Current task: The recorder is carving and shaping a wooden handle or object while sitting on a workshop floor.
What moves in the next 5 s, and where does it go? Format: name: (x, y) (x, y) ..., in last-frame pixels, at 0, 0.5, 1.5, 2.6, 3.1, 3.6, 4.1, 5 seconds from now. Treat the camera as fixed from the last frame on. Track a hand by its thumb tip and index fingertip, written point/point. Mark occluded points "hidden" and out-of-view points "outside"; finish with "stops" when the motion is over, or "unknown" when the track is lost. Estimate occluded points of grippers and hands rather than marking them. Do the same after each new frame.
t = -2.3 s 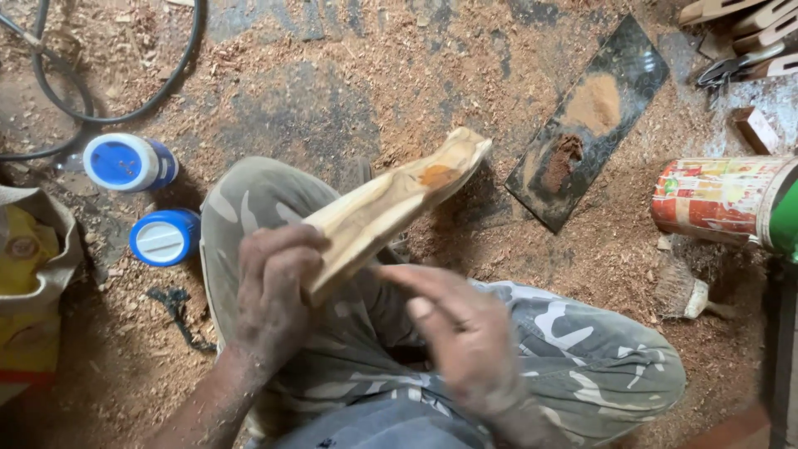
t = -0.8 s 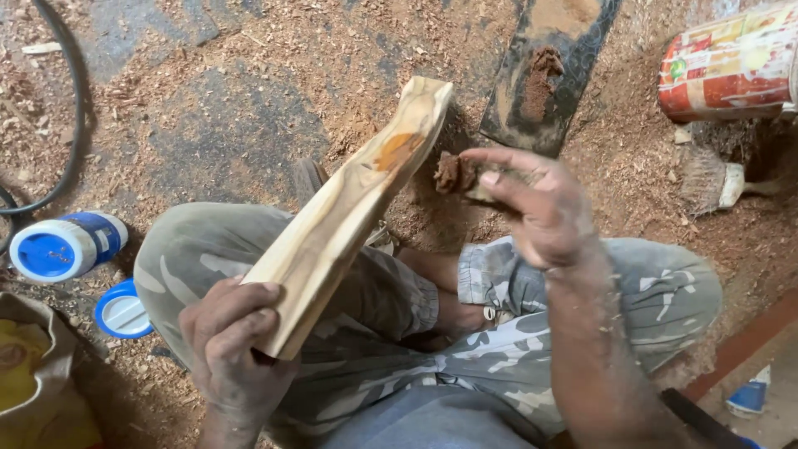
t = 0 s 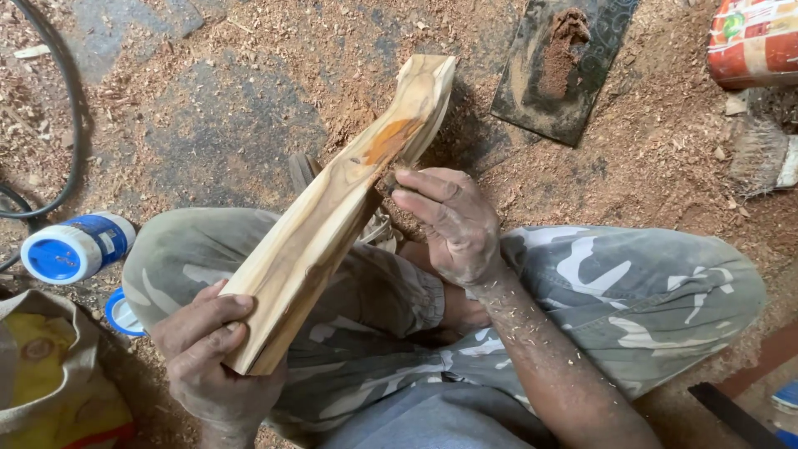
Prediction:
curved wooden piece: (339, 212) (341, 211) (343, 217) (352, 214) (351, 212) (343, 214) (329, 178) (288, 165)
small scraper with brown putty: (391, 182) (401, 172) (445, 154) (429, 182) (430, 160) (448, 185) (465, 211) (391, 127)
left hand: (286, 307)/(230, 330) (285, 308)/(228, 330) (297, 323)/(259, 340) (303, 317)/(265, 335) (305, 314)/(257, 331) (300, 318)/(264, 336) (293, 284)/(217, 274) (205, 245)/(140, 247)
right hand: (411, 208)/(396, 196) (422, 197)/(400, 189) (472, 159)/(451, 152) (435, 186)/(423, 169) (449, 175)/(432, 163) (419, 258)/(398, 246) (484, 218)/(464, 191) (434, 131)/(421, 134)

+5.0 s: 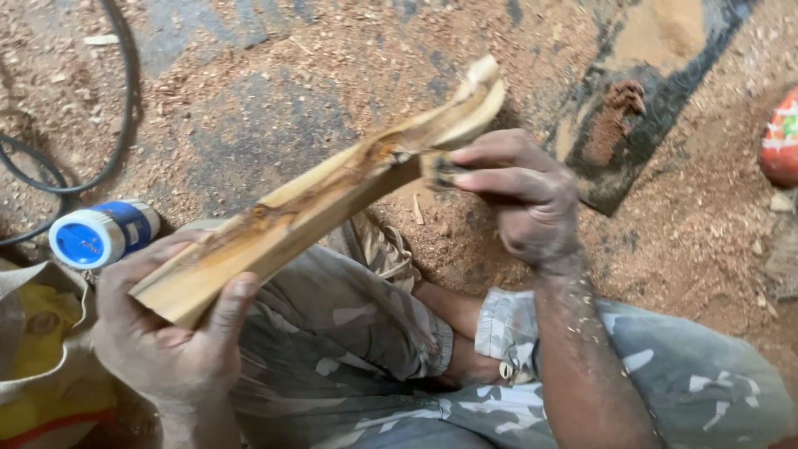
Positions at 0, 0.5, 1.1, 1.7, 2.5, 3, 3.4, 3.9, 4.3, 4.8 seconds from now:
curved wooden piece: (330, 197) (325, 209) (362, 246) (307, 192) (306, 197) (315, 191) (314, 185) (318, 182) stops
small scraper with brown putty: (439, 171) (419, 220) (534, 255) (405, 165) (451, 127) hidden hidden hidden hidden hidden
left hand: (236, 270)/(173, 260) (246, 301)/(179, 270) (208, 342)/(210, 303) (241, 266)/(174, 242) (240, 263)/(184, 252) (237, 250)/(175, 236) (238, 245)/(180, 234) (242, 242)/(183, 233) (238, 239)/(189, 232) (233, 232)/(185, 229)
right hand: (482, 182)/(468, 185) (432, 237)/(417, 240) (537, 268)/(516, 248) (444, 168)/(427, 170) (468, 145)/(459, 131) (419, 203)/(404, 175) (413, 200)/(392, 179) (413, 202)/(389, 182) (415, 201)/(387, 180) (405, 198)/(382, 178)

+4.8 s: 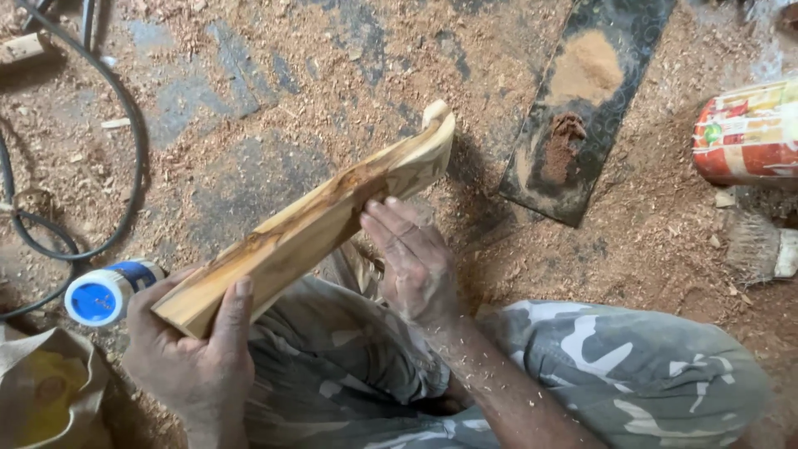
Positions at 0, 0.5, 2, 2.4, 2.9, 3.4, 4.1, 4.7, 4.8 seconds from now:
curved wooden piece: (314, 224) (315, 224) (542, 240) (419, 215) (382, 227) (389, 228) stops
small scraper with brown putty: hidden hidden (689, 301) (698, 243) (474, 229) (420, 224) (411, 232) stops
left hand: (237, 279)/(193, 280) (235, 280)/(193, 284) (426, 142)/(445, 106) (288, 221)/(266, 168) (306, 295)/(275, 286) (310, 298)/(299, 269) stops
right hand: (391, 234)/(369, 218) (398, 223)/(383, 202) (700, 329)/(715, 303) (719, 254)/(717, 229) (493, 256)/(486, 231) (437, 255)/(426, 233) (428, 259)/(413, 238) (435, 257)/(418, 240) (436, 261)/(419, 243)

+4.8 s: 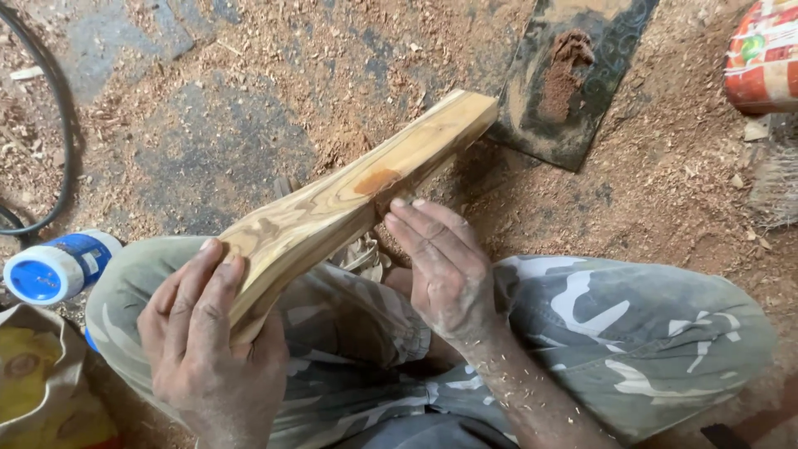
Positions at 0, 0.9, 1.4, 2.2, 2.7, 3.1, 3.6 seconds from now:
curved wooden piece: (357, 202) (354, 201) (356, 202) (342, 176) (338, 167) stops
small scraper with brown putty: (385, 205) (400, 207) (400, 203) (496, 216) (430, 199) (377, 187) (367, 191)
left hand: (264, 288)/(237, 256) (267, 290)/(234, 258) (263, 290)/(238, 257) (255, 264)/(191, 220) (253, 252)/(189, 211) stops
right hand: (413, 234)/(392, 214) (420, 233)/(400, 214) (427, 233)/(408, 209) (505, 237)/(503, 205) (442, 214)/(435, 184) (385, 223)/(378, 193) (373, 229)/(368, 194)

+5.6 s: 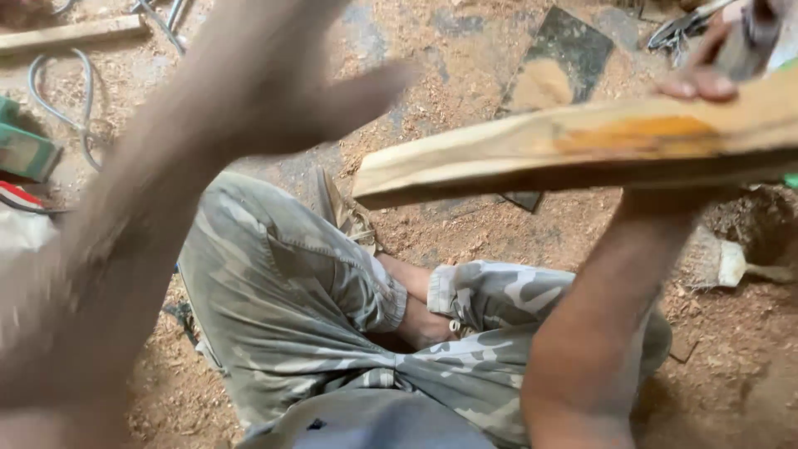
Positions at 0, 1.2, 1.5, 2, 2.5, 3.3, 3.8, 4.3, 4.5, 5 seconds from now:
curved wooden piece: (598, 150) (352, 154) (355, 150) (356, 149) (354, 155) (347, 155) (360, 138) (314, 122) (311, 134) (302, 144)
small scraper with brown putty: hidden (420, 156) (414, 130) (395, 146) (407, 162) (427, 187) (495, 205) (489, 217) (486, 218) (449, 184)
left hand: (333, 134)/(348, 30) (286, 192)/(259, 173) (294, 189)/(263, 168) (296, 182)/(267, 162) (291, 188)/(261, 166) (273, 186)/(252, 170) (275, 161)/(268, 148) (213, 96)/(221, 101) (217, 108)/(222, 115) (221, 126)/(225, 125)
right hand: (778, 100)/(701, 40) (430, 173)/(429, 153) (422, 159)/(418, 137) (405, 169)/(396, 150) (423, 159)/(415, 138) (431, 197)/(424, 177) (504, 216)/(501, 196) (501, 226)/(493, 208) (500, 227)/(490, 211) (455, 189)/(455, 178)

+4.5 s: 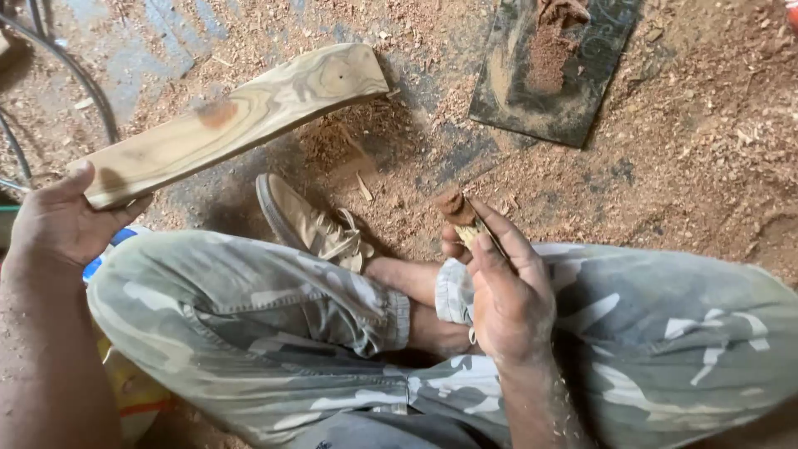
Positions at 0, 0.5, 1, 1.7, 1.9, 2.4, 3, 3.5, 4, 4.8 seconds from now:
curved wooden piece: (231, 125) (219, 151) (195, 160) (208, 173) (218, 165) (220, 163) (219, 162) (215, 163) (215, 161) (168, 174)
small scraper with brown putty: (464, 222) (400, 174) (338, 94) (343, 106) (338, 136) hidden hidden hidden hidden (436, 199)
left hand: (84, 165)/(109, 159) (98, 190)/(112, 177) (70, 206)/(79, 199) (92, 209)/(88, 203) (100, 210)/(94, 207) (100, 205)/(99, 206) (108, 207)/(97, 202) (108, 208)/(93, 206) (105, 210)/(87, 205) (125, 281)/(61, 294)
right hand: (486, 240)/(472, 201) (407, 186)/(410, 153) (355, 119)/(343, 95) (351, 123)/(340, 102) (344, 137)/(339, 116) (366, 115)/(357, 94) (374, 90)/(373, 85) (364, 117)/(355, 103) (368, 112)/(360, 99) (442, 213)/(443, 186)

